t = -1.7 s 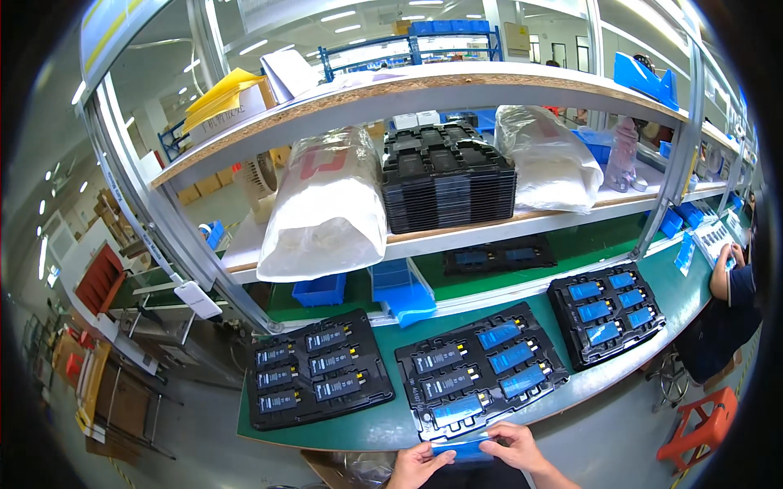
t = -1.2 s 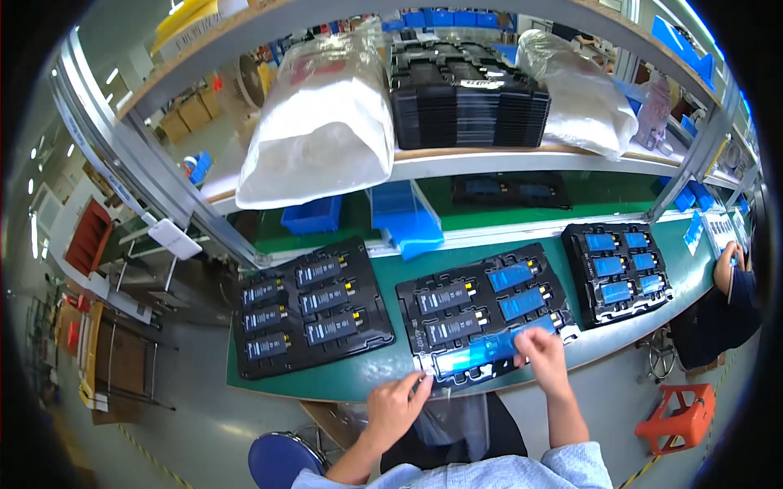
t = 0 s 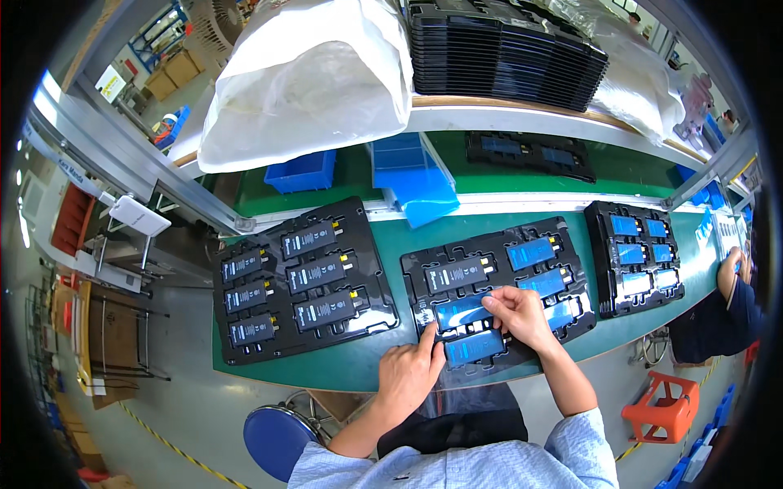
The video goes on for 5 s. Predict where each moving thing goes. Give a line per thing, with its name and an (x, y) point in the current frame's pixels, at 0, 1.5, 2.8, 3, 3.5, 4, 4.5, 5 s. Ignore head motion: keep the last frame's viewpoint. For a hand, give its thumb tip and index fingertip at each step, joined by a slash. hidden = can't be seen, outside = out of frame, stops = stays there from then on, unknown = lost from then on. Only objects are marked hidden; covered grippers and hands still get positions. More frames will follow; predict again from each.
blue protective film: hidden (465, 397) (468, 431) (468, 434) (463, 422) (479, 402) (493, 283) (457, 276)
clear backing sheet: (471, 399) (460, 421) (463, 442) (462, 446) (459, 439) (468, 428) (426, 385) (410, 380)
left hand: (441, 348)/(433, 327) (449, 392)/(460, 369) (469, 428)/(470, 422) (470, 438)/(462, 432) (472, 431)/(457, 426) (451, 401)/(459, 391) (421, 349)/(425, 332) (417, 326)/(422, 302)
right hand: (485, 302)/(485, 305) (488, 374)/(494, 362) (479, 438)/(480, 426) (478, 445)/(477, 431) (476, 421)/(469, 416) (489, 396)/(488, 395) (521, 280)/(518, 286) (480, 269)/(482, 277)

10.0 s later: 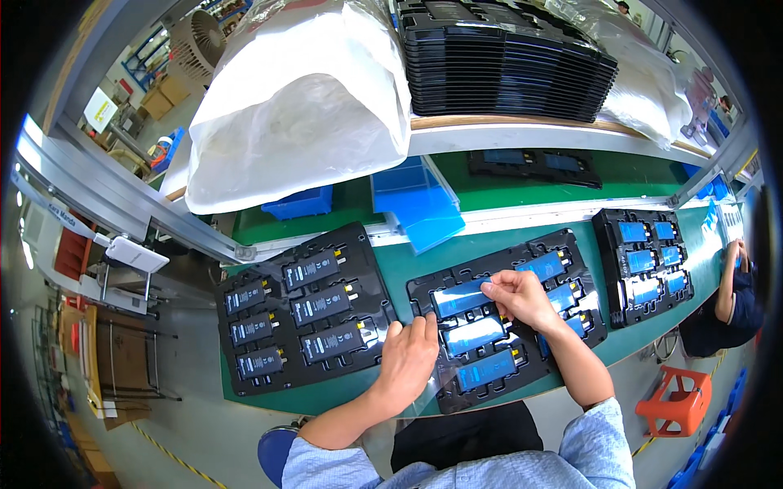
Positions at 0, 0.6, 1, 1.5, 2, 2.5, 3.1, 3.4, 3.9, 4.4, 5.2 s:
black battery tray: (507, 318) (507, 318) (507, 318) (507, 318) (507, 318) (508, 312) (505, 324) (508, 350) (525, 386) (642, 291) (649, 256)
blue protective film: (473, 335) (473, 335) (473, 335) (473, 335) (473, 335) (473, 335) (473, 335) (468, 357) (479, 411) (613, 286) (628, 255)
blue protective film: (461, 297) (461, 298) (460, 295) (460, 297) (462, 297) (462, 297) (462, 297) (466, 318) (471, 371) (609, 246) (623, 227)
clear backing sheet: (420, 396) (419, 397) (419, 394) (423, 394) (468, 441) (373, 398) hidden hidden hidden hidden hidden
left hand: (430, 338)/(431, 317) (427, 341)/(430, 317) (432, 341)/(439, 314) (427, 341)/(439, 313) (466, 424)/(469, 395) (365, 403)/(366, 406) (390, 401)/(397, 397) (415, 405)/(425, 397) (435, 463)/(424, 416) (577, 351)/(577, 306) (616, 309)/(609, 276)
right hand: (484, 287)/(486, 296) (482, 290)/(484, 295) (480, 290)/(483, 294) (484, 285)/(496, 276) (477, 436)/(471, 426) (599, 321)/(603, 320) (589, 355)/(596, 358) (585, 378)/(587, 369) (599, 399)/(599, 376) (676, 310)/(673, 294) (677, 274)/(672, 271)

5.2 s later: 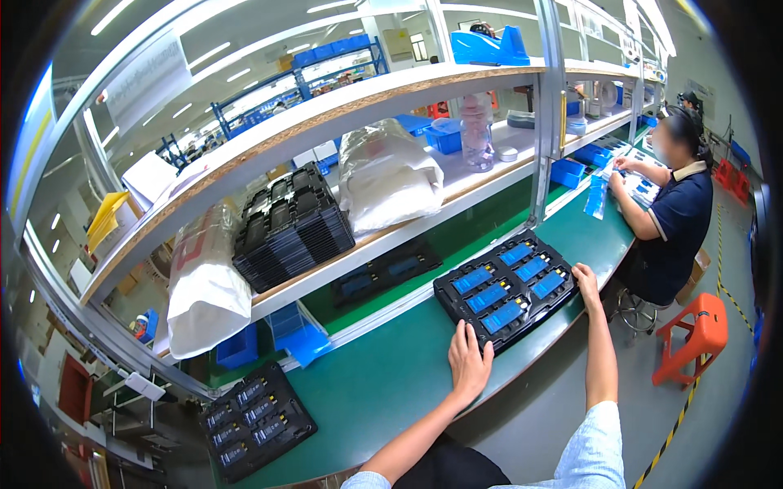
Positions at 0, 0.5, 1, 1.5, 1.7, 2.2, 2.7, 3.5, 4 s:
black battery tray: (254, 422) (254, 422) (260, 421) (307, 433) (338, 412) (374, 388) (366, 393) stops
clear sheet of blue films: hidden hidden hidden hidden hidden hidden (298, 338) (295, 329) (292, 324)
left hand: (490, 344)/(468, 324) (395, 356)/(377, 338) (233, 392)/(231, 392) (286, 399)/(279, 397) (316, 375)/(310, 375) (361, 346)/(351, 347) (287, 338)/(285, 344) (275, 332)/(280, 338) (281, 329)/(282, 337)
right hand: (574, 268)/(572, 269) (588, 263)/(589, 264) (587, 261)/(587, 262) (593, 266)/(595, 264) (593, 265)/(594, 266) (591, 265)/(590, 267) (588, 266)/(587, 271) (327, 310)/(341, 311) (318, 319)/(342, 310)

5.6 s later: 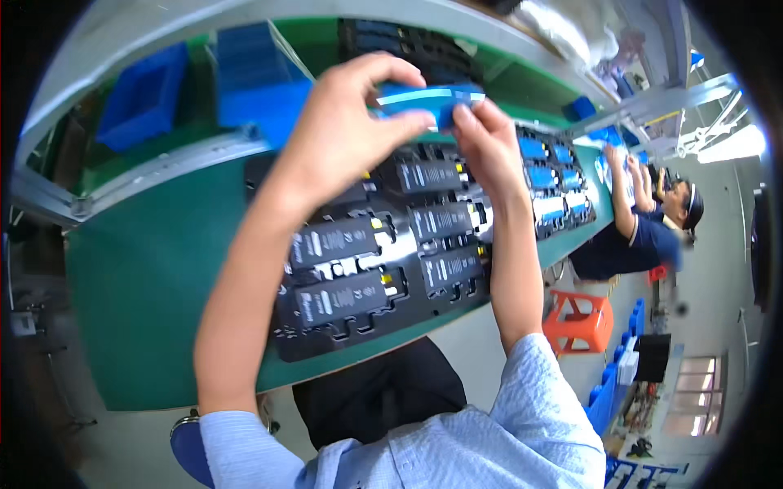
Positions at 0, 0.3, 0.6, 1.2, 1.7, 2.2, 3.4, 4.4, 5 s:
clear sheet of blue films: (422, 105) (424, 121) (414, 137) (384, 175) (269, 239) (186, 209) (204, 218) stops
blue protective film: (434, 97) (433, 109) (425, 120) (425, 124) (380, 175) (377, 180) (329, 220) stops
left hand: (423, 118)/(416, 86) (427, 127)/(420, 107) (419, 132)/(405, 130) (391, 123)/(332, 153) (260, 237)/(256, 191) (270, 189)/(261, 153) (281, 245)/(281, 232) (282, 255)/(297, 234) (281, 257)/(297, 234)
right hand: (454, 115)/(444, 115) (458, 119)/(458, 113) (448, 138)/(443, 141) (443, 122)/(429, 119) (405, 171)/(400, 186) (404, 173)/(396, 178) (360, 204)/(365, 214) (356, 204)/(361, 212) (354, 209)/(360, 209)

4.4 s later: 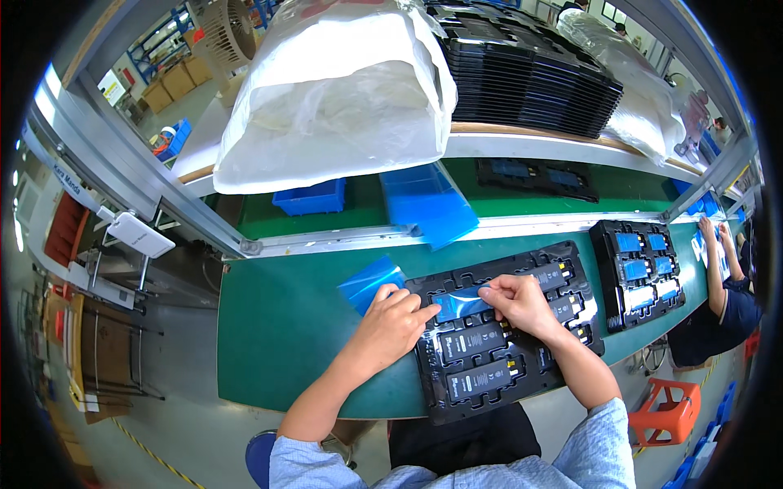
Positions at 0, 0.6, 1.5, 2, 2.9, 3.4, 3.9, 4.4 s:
clear sheet of blue films: (371, 287) (372, 288) (403, 304) (435, 314) (401, 351) (372, 355) stops
blue protective film: hidden hidden hidden (457, 306) (513, 266) (504, 327) (474, 339) (475, 339)
left hand: (423, 323)/(437, 309) (422, 324)/(437, 310) (412, 307)/(422, 276) (438, 317)/(427, 271) (404, 307)/(382, 323) (427, 372)/(437, 359) (426, 368)/(433, 355) (427, 365)/(435, 354)
right hand: (483, 292)/(485, 299) (480, 296)/(485, 296) (491, 291)/(490, 277) (474, 325)/(479, 303) (536, 269)/(529, 270) (529, 320)/(527, 328) (500, 331)/(501, 334) (497, 332)/(497, 336)

